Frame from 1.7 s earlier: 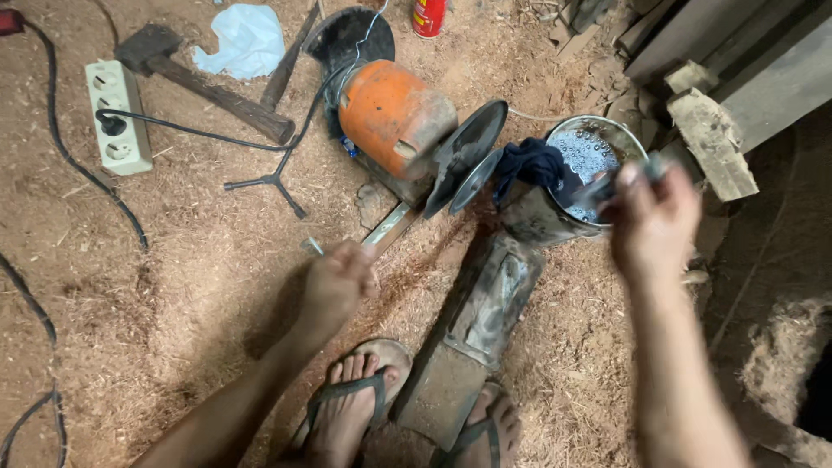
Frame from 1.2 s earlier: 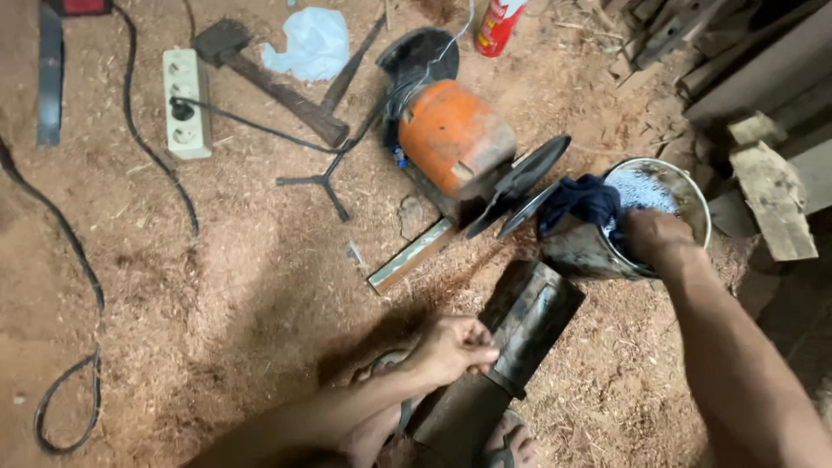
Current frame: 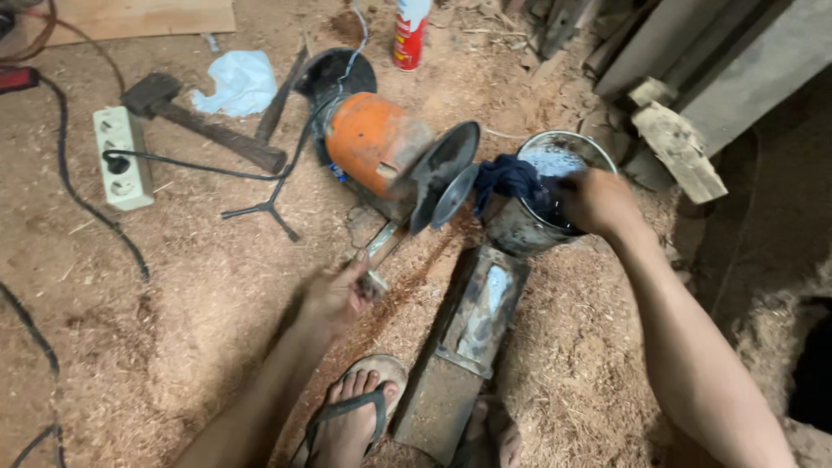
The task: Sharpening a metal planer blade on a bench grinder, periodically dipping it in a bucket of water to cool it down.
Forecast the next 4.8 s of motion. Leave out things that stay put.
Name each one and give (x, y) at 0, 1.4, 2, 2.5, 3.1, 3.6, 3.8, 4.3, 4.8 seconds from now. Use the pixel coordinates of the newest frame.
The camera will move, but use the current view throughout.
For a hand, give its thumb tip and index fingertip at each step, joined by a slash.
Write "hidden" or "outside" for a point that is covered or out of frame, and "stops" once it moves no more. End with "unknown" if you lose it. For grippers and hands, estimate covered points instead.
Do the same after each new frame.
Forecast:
metal planer blade: hidden (538, 262) (527, 281) (536, 272) (503, 279) (478, 303) (477, 308) (600, 192) (563, 232)
notched metal blade clamp plate: hidden (533, 273) (539, 314) (586, 288) (566, 293) (568, 281) (559, 279) (573, 298) (550, 269)
left hand: (362, 256)/(358, 263) (481, 261)/(492, 297) (498, 305)/(513, 315) (490, 310)/(517, 266) (438, 239)/(510, 251) (427, 232)/(516, 259) (428, 223)/(518, 250) (451, 249)/(516, 260) (442, 255)/(500, 260)
right hand: (558, 192)/(560, 190) (536, 277)/(529, 280) (511, 301)/(509, 304) (531, 288)/(522, 267) (499, 288)/(493, 290) (479, 322)/(472, 320) (473, 324)/(464, 323) (575, 202)/(586, 177) (542, 185)/(548, 185)

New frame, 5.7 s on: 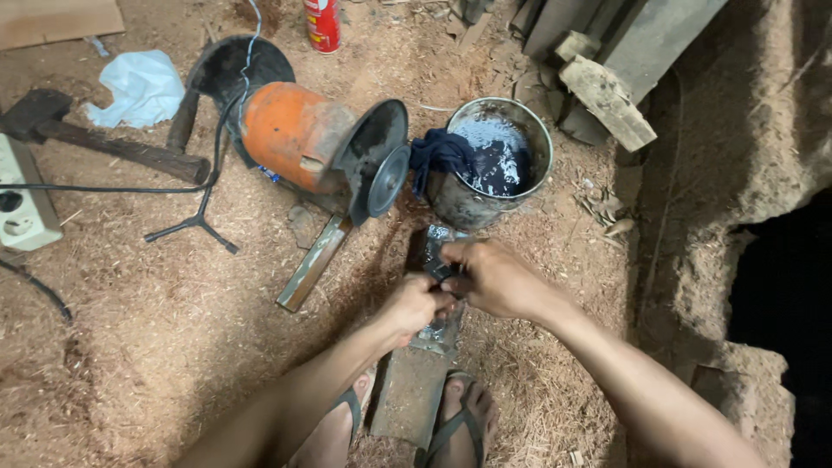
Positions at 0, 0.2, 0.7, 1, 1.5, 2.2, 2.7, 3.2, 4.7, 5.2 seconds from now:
metal planer blade: (451, 270) (471, 274) (494, 254) (499, 250) (484, 264) (468, 263) (467, 260) (465, 257) (461, 254) (442, 254)
notched metal blade clamp plate: (438, 299) (443, 302) (449, 293) (444, 295) (438, 316) stops
left hand: (447, 298)/(453, 295) (442, 293)/(440, 288) (447, 289)/(451, 274) (442, 295)/(445, 276) (434, 284)/(434, 298) (452, 276)/(451, 283) (459, 295)/(459, 283) (456, 294)/(453, 279) (452, 288)/(447, 275) (424, 291)/(428, 272)
right hand: (454, 293)/(441, 287) (474, 287)/(475, 279) (501, 257)/(498, 254) (506, 252)/(507, 252) (490, 264)/(492, 263) (474, 273)/(470, 264) (472, 268)/(472, 258) (470, 262)/(474, 258) (465, 260)/(465, 250) (448, 244)/(448, 212)

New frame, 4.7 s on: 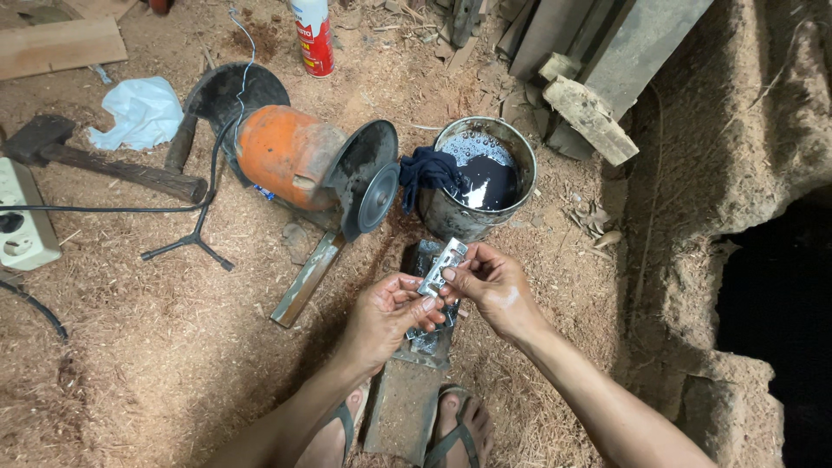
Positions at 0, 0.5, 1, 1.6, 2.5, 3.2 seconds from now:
metal planer blade: (442, 268) (423, 268) (412, 268) (388, 268) (383, 259) (387, 287)
left hand: (433, 301)/(430, 288) (405, 304)/(407, 285) (392, 303)/(391, 282) (378, 280)/(387, 268) (375, 272)/(381, 286) (376, 302)/(383, 318)
right hand: (446, 274)/(447, 264) (429, 258)/(429, 228) (420, 257)/(426, 234) (388, 265)/(406, 235) (432, 198)/(440, 188) (425, 211)/(448, 144)

